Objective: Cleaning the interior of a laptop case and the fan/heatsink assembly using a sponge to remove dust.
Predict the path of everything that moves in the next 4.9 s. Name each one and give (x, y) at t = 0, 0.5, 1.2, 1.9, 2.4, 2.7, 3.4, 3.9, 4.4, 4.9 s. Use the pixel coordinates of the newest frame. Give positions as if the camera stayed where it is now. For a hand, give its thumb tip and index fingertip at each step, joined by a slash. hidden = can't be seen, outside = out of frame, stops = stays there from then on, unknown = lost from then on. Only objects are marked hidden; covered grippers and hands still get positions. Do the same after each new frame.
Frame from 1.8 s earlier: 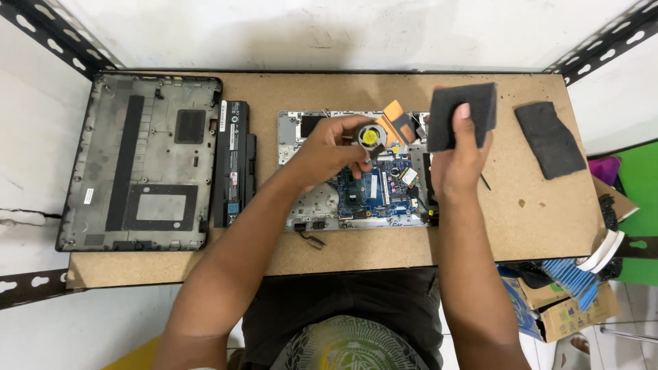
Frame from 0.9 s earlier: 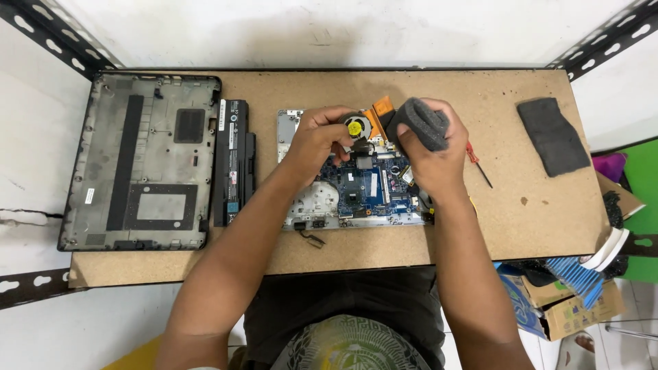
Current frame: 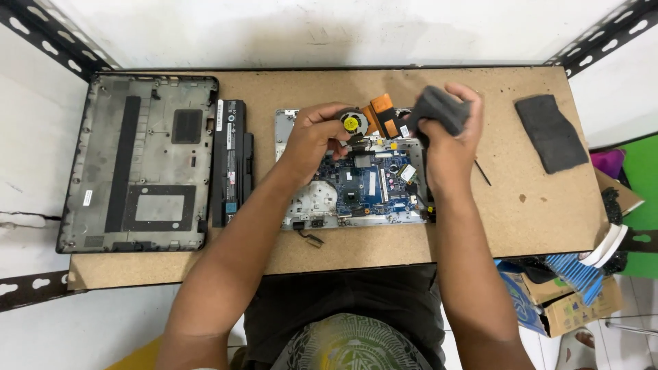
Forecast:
copper laptop fan and heatsink assembly: (369, 119) (371, 112) (374, 109) (383, 117) (386, 115) (386, 108) (387, 109) (391, 112) (379, 101) (378, 104)
dark gray foam sponge: (438, 112) (427, 119) (436, 119) (448, 119) (446, 115) (444, 108) (416, 126) (419, 128) (426, 115) (419, 117)
left hand: (348, 135)/(362, 110) (353, 135)/(363, 107) (359, 130)/(363, 108) (357, 110)/(378, 129) (359, 112)/(377, 125) (368, 118)/(377, 110) (380, 138)/(361, 87) (374, 129)/(370, 113) (362, 114)/(364, 110) (363, 116)/(364, 112)
right hand: (421, 124)/(450, 89) (414, 119)/(409, 112) (402, 123)/(421, 109) (410, 118)/(433, 108) (410, 115)/(429, 98) (424, 108)/(446, 86) (391, 128)/(398, 120) (395, 116)/(400, 114) (417, 104)/(419, 107) (407, 113)/(420, 108)

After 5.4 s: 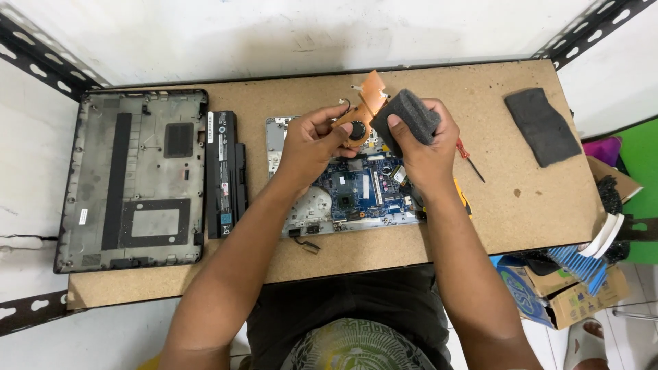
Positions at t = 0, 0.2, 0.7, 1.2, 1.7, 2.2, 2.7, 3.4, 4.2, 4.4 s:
copper laptop fan and heatsink assembly: (366, 110) (366, 110) (363, 106) (368, 107) (366, 110) (373, 112) (369, 111) (373, 120) (367, 130) (366, 137)
dark gray foam sponge: (406, 120) (406, 120) (401, 121) (385, 131) (408, 120) (381, 142) (393, 128) (411, 120) (432, 114) (408, 123)
left hand: (350, 126)/(349, 107) (352, 126)/(349, 105) (347, 121)/(350, 103) (351, 128)/(355, 108) (348, 130)/(352, 109) (357, 134)/(362, 111) (348, 133)/(356, 108) (357, 138)/(358, 115) (353, 134)/(353, 123) (351, 136)/(358, 126)
right hand: (392, 114)/(406, 113) (393, 113)/(406, 113) (381, 119)/(397, 116) (363, 131)/(381, 135) (392, 114)/(407, 124) (361, 134)/(365, 126) (377, 122)/(392, 117) (394, 115)/(405, 119) (417, 104)/(436, 108) (386, 119)/(400, 119)

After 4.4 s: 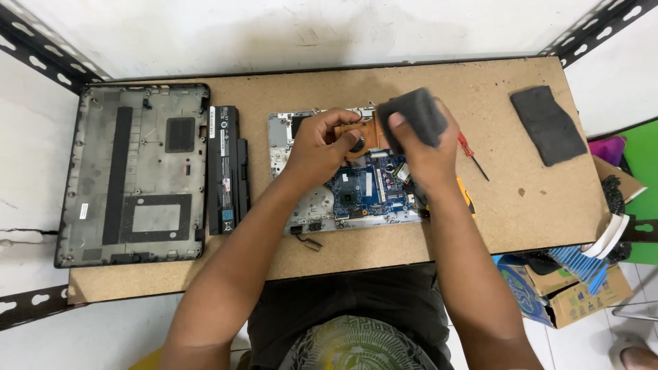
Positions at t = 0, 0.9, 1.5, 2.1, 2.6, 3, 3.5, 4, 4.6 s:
copper laptop fan and heatsink assembly: (370, 133) (372, 135) (376, 137) (367, 123) stops
dark gray foam sponge: (413, 119) (414, 121) (420, 118) (433, 115) (448, 122) (428, 131) (425, 132) (423, 117) (443, 113)
left hand: (355, 132)/(362, 122) (357, 135)/(366, 125) (359, 138)/(370, 128) (347, 126)/(353, 113) stops
right hand: (391, 115)/(405, 115) (392, 117)/(408, 118) (405, 107)/(419, 119) (416, 112)/(431, 101) (428, 128)/(435, 109) (414, 134)/(408, 117) (411, 146)/(403, 130) (431, 105)/(398, 118) (431, 107)/(434, 86)

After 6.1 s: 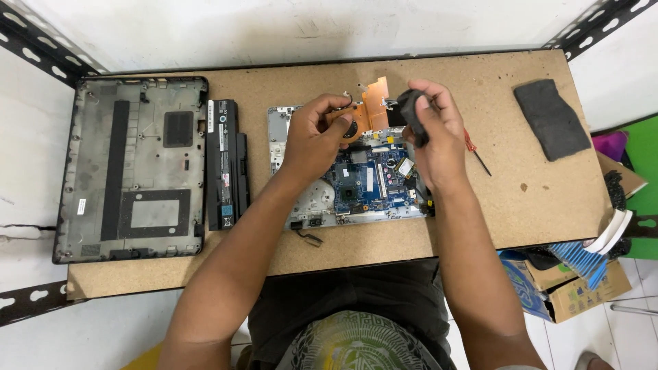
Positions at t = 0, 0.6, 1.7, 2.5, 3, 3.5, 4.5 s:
copper laptop fan and heatsink assembly: (366, 114) (365, 115) (364, 112) (369, 124) (369, 123) (368, 125) (367, 133)
left hand: (346, 117)/(354, 104) (342, 114)/(349, 103) (345, 115)/(350, 102) (351, 121)/(360, 113) (349, 122)/(360, 114) (353, 120)/(364, 111) (351, 126)/(361, 119)
right hand: (421, 100)/(413, 84) (479, 111)/(413, 80) (399, 125)/(407, 109) (387, 117)/(391, 99) (400, 106)/(416, 92) (392, 110)/(403, 94) (392, 117)/(397, 103)

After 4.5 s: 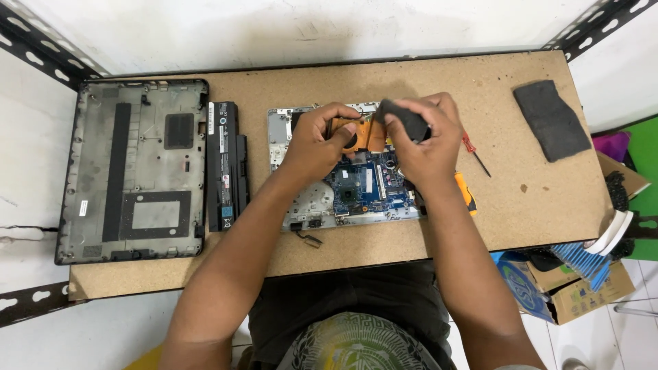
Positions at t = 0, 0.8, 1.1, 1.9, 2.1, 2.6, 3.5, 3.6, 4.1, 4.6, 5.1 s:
copper laptop fan and heatsink assembly: (367, 134) (353, 108) (351, 107) (366, 125) (360, 118) (371, 132) (346, 100) (344, 95) (368, 101) (368, 103) (375, 115)
dark gray foam sponge: (404, 120) (386, 136) (388, 134) (413, 112) (389, 128) (415, 112) (391, 128) (401, 119) (381, 127) (406, 112) (416, 108)
left hand: (352, 127)/(361, 120) (333, 110)/(342, 100) (331, 105)/(340, 94) (347, 120)/(357, 112) (345, 118)/(356, 107) (353, 128)/(363, 120) (328, 102)/(335, 89) (326, 100)/(333, 86) (343, 106)/(355, 91) (342, 113)/(353, 97) (352, 120)/(361, 104)
right hand: (392, 118)/(397, 104) (368, 136)/(372, 124) (373, 134)/(377, 120) (404, 108)/(414, 96) (372, 127)/(381, 112) (404, 107)/(413, 98) (382, 124)/(387, 114) (393, 116)/(401, 107) (369, 126)/(380, 114) (403, 110)/(417, 102) (414, 101)/(428, 97)

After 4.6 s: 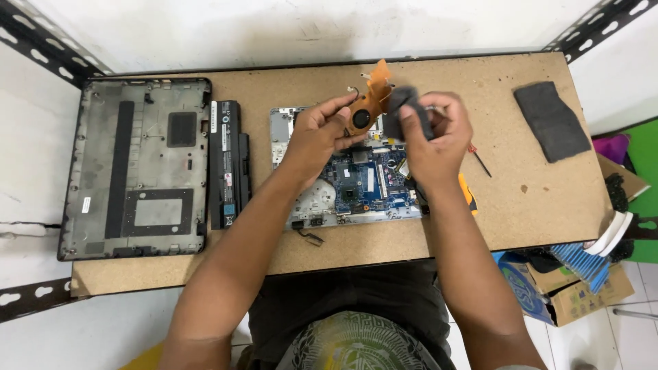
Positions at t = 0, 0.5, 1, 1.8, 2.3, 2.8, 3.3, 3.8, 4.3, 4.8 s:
copper laptop fan and heatsink assembly: (370, 103) (378, 115) (383, 121) (379, 120) (377, 125) (378, 126) (375, 119) (375, 119) (373, 121) (373, 127)
dark gray foam sponge: (408, 112) (418, 108) (425, 107) (434, 105) (407, 118) (424, 108) (424, 104) (423, 105) (411, 108) (401, 116)
left hand: (345, 112)/(356, 97) (354, 120)/(363, 104) (360, 127)/(368, 110) (361, 125)/(366, 111) stops
right hand: (406, 109)/(419, 102) (417, 101)/(430, 97) (427, 98)/(438, 96) (439, 95)/(451, 99) (399, 109)/(413, 105) (424, 100)/(437, 101) (429, 97)/(443, 101) (429, 99)/(445, 101) (407, 106)/(431, 99) (385, 117)/(407, 100)

